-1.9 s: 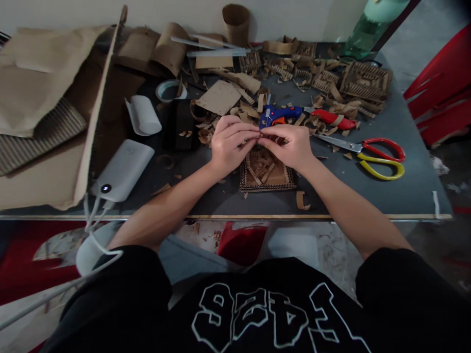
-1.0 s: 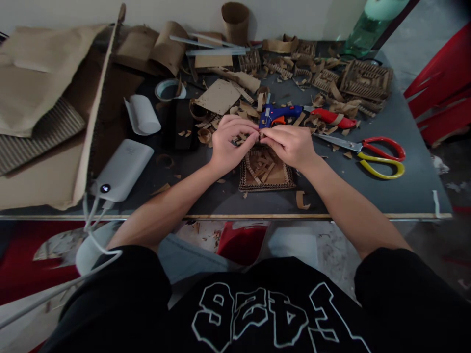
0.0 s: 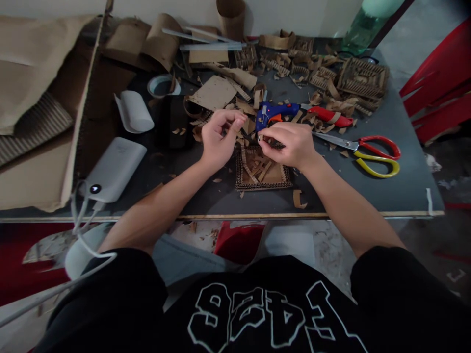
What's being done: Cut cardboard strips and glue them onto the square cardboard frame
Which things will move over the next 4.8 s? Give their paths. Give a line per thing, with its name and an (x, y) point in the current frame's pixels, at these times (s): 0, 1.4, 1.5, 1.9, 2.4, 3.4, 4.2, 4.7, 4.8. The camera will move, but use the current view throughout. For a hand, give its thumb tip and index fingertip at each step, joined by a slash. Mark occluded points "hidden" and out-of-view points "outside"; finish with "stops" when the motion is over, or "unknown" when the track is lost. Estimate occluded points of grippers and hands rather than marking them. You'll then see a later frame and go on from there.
white tissue roll: (135, 112) (135, 112) (135, 112) (135, 112) (135, 112) (131, 69) (276, 117) (280, 105) (275, 109)
thin cardboard sliver: (260, 139) (265, 155) (266, 153) (263, 153) (259, 143) hidden hidden hidden hidden
left hand: (241, 120)/(244, 122) (263, 153)/(265, 152) (257, 148)/(269, 151) (255, 144)/(259, 152) (261, 145)/(258, 140) (208, 96)/(198, 80) (241, 102)/(236, 114) (201, 91)/(204, 93) (253, 144)/(237, 122)
right hand: (261, 141)/(257, 137) (284, 122)/(283, 121) (275, 125)/(280, 124) (266, 131)/(274, 132) (256, 150)/(254, 140) (261, 135)/(270, 143) (271, 115)/(254, 116) (272, 118)/(265, 118) (265, 124)/(269, 122)

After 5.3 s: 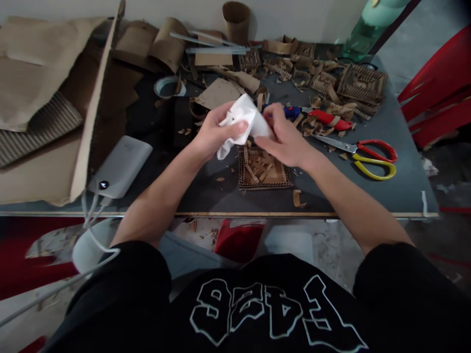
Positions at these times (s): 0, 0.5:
right hand: (250, 138)/(257, 119) (260, 132)/(257, 116)

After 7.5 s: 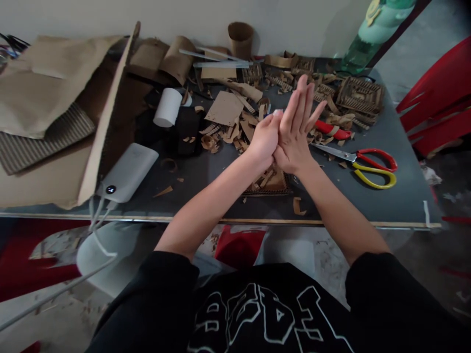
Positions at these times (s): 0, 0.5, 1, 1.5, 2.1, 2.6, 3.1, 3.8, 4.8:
blue hot glue gun: (269, 126) (269, 126) (269, 126) (269, 126) (269, 126) (269, 126) (274, 122) (277, 114) (277, 114)
left hand: (278, 104)/(288, 105) (291, 120)/(300, 109) (283, 99)/(286, 91) (239, 114)/(237, 99) (249, 138)/(255, 119) (245, 130)/(249, 107) (242, 126)/(246, 118) (247, 131)/(254, 126) (255, 149)/(246, 150)

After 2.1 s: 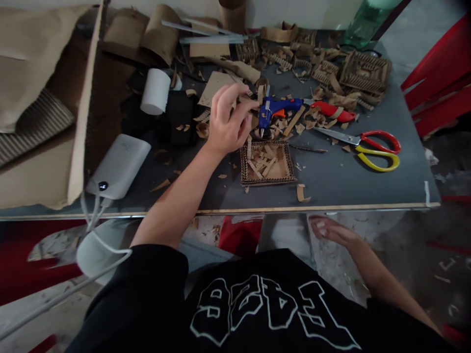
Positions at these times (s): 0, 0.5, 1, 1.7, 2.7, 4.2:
blue hot glue gun: (275, 107) (275, 107) (276, 106) (279, 97) stops
left hand: (250, 124)/(255, 103) (246, 115)/(248, 89) (241, 111)/(245, 103) (247, 117)/(254, 112) (256, 136)/(246, 139) (259, 131)/(258, 132)

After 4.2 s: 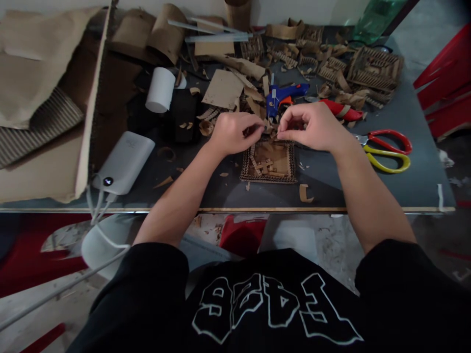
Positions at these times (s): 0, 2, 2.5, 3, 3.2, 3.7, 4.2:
red and yellow scissors: (369, 144) hidden (337, 125) (304, 138) (302, 139) (301, 138) (339, 124)
short cardboard strip: (269, 127) (265, 114) (271, 112) (271, 111) (270, 112) (269, 114) (260, 99)
left hand: (262, 130)/(261, 131) (263, 111)/(265, 107) (267, 116)/(269, 117) (263, 110)/(269, 116) (263, 109)/(269, 116) (265, 108)/(268, 117) (256, 104)/(260, 101)

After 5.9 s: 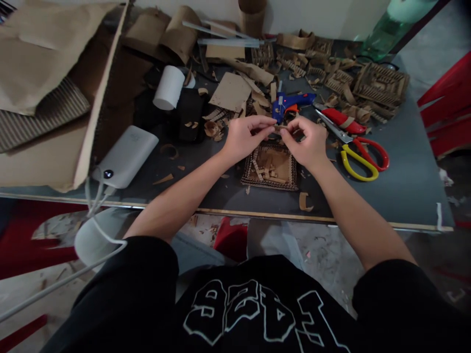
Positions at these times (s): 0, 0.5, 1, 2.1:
right hand: (282, 130)/(287, 135) (276, 121)/(275, 125) (276, 127)/(275, 129) (275, 130)/(275, 131)

